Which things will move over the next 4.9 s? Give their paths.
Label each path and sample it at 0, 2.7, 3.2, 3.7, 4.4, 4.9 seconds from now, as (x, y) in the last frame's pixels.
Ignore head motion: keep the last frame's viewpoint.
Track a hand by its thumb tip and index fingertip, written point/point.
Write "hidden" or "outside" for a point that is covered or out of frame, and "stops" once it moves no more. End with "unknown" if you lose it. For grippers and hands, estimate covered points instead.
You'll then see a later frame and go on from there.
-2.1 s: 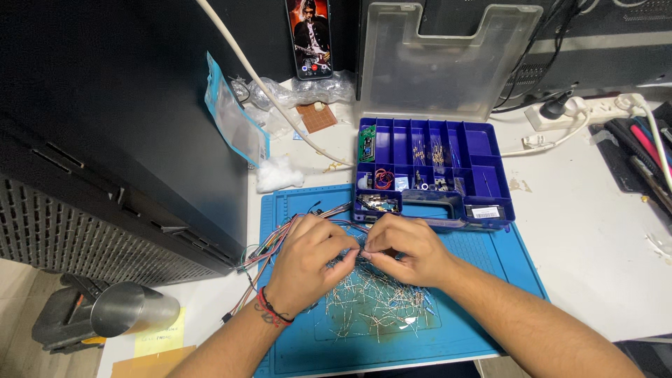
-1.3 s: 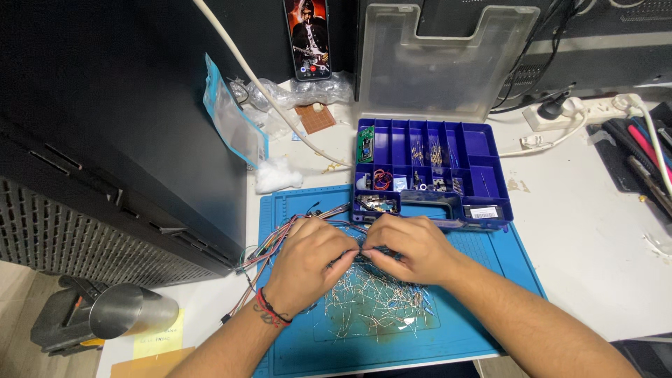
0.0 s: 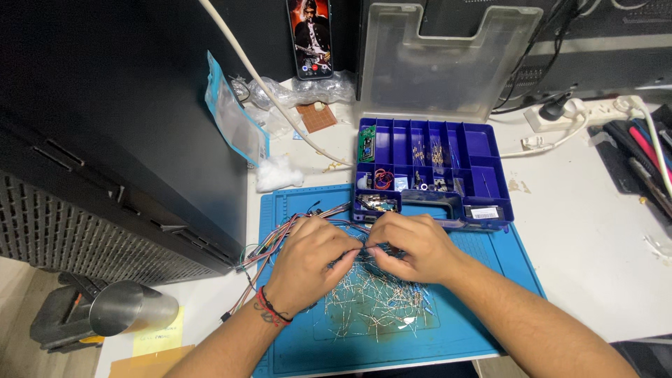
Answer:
small resistor: (364, 247) (446, 160) hidden hidden hidden hidden
right hand: (371, 247)/(372, 246) (442, 163)/(442, 171) (433, 169)/(433, 173) (425, 173)/(425, 178) (422, 177)/(424, 183) (418, 179)/(420, 186)

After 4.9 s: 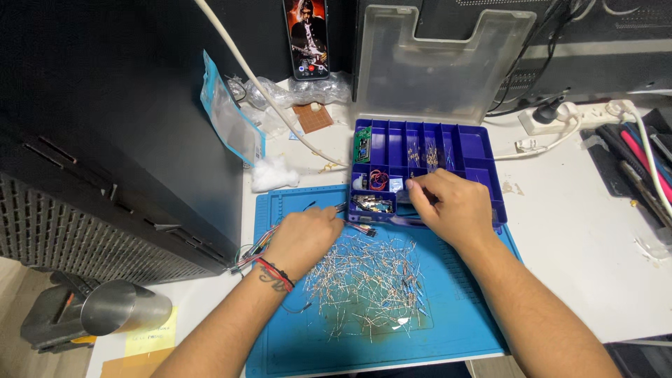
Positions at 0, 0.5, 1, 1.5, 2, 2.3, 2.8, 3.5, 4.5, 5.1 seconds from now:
white jumper wire: hidden hidden hidden hidden hidden hidden hidden (323, 245) (366, 213) (354, 189)
left hand: (328, 228)/(329, 232) (339, 231)/(330, 233) (357, 235)/(365, 234) (351, 227)/(360, 227) (337, 226)/(337, 232) (345, 253)/(342, 246) (321, 267)/(321, 250) (319, 241)/(315, 242) (325, 217)/(327, 214) (291, 195)/(302, 197)
right hand: (412, 182)/(414, 189) (403, 191)/(401, 189) (366, 239)/(358, 232) (370, 227)/(366, 225) (390, 199)/(385, 199) (391, 200)/(384, 197) (341, 280)/(345, 269) (336, 255)/(332, 251) (415, 209)/(413, 208) (416, 201)/(419, 201)

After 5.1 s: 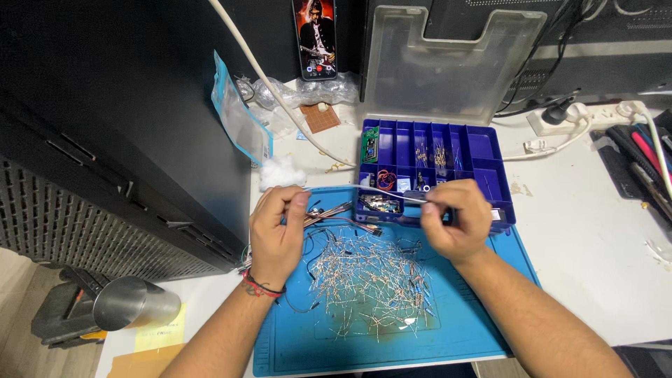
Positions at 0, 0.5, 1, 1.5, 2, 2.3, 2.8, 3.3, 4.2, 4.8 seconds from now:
white jumper wire: (362, 188) (343, 211) (337, 237) (378, 242) (351, 227) (373, 233) (365, 237) (370, 245) (366, 238) (369, 236)
left hand: (300, 194)/(311, 195) (308, 229)/(323, 227) (320, 218)/(323, 200) (355, 245)/(375, 242) (348, 230)/(361, 215) (357, 242)/(377, 232) (359, 243)/(375, 241) (362, 248)/(375, 244) (361, 247)/(360, 234) (360, 239)/(365, 233)
right hand: (425, 201)/(428, 200) (388, 213)/(393, 213) (369, 291)/(382, 286) (421, 251)/(429, 255) (364, 250)/(375, 255) (377, 244)/(378, 240) (372, 240)/(364, 235) (372, 244)/(373, 244) (371, 242)/(371, 240) (375, 233)/(388, 234)

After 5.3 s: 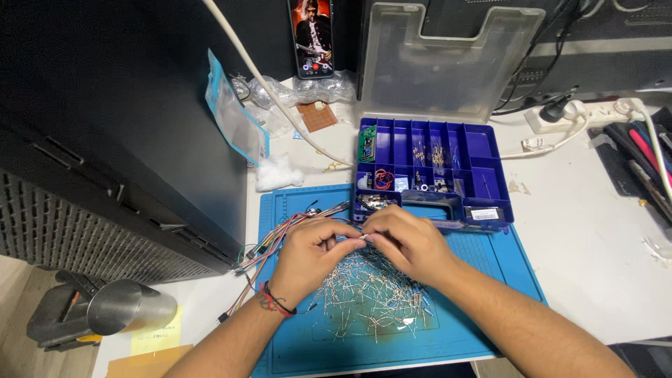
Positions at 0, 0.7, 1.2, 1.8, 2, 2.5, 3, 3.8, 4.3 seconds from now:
white jumper wire: (363, 236) (367, 235) (365, 235) (365, 236) (367, 239) (358, 233) (386, 175) (376, 179) (377, 180)
left hand: (360, 239)/(359, 230) (359, 241)/(362, 231) (358, 238)/(360, 226) (358, 237)/(366, 225) (359, 238)/(370, 223) (352, 228)/(358, 217) (345, 220)/(349, 206) (342, 218)/(344, 207) (339, 216)/(343, 205)
right hand: (370, 232)/(365, 231) (375, 228)/(376, 224) (371, 243)/(373, 229) (371, 228)/(371, 229) (374, 228)/(373, 228) (373, 233)/(365, 231) (396, 178)/(395, 176) (385, 191)/(382, 185) (378, 205)/(384, 185)

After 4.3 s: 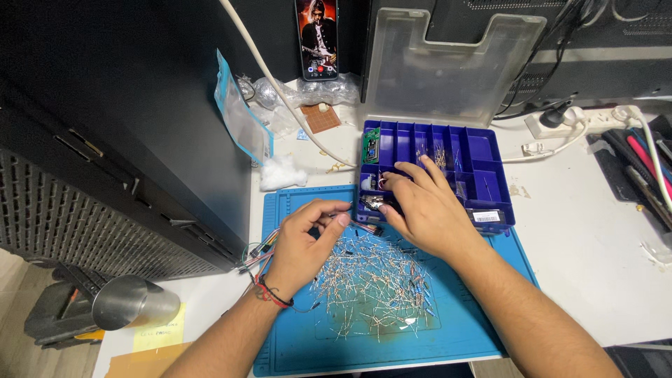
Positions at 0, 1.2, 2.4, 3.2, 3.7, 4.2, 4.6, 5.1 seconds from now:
red multi-strand jumper wire: (360, 226) (347, 220) (312, 184) (318, 205) (318, 207) (338, 209) (354, 227) (358, 218)
left hand: (345, 216)/(348, 205) (331, 221)/(332, 212) (278, 197)/(292, 185) (301, 218)/(305, 213) (309, 207)/(306, 204) (331, 210)/(337, 200) (348, 228)/(363, 210) (345, 221)/(348, 214)
right hand: (382, 206)/(388, 186) (380, 209)/(383, 182) (426, 185)/(424, 172) (407, 201)/(403, 188) (405, 203)/(400, 190) (390, 215)/(388, 195) (364, 234)/(361, 224) (379, 227)/(381, 221)

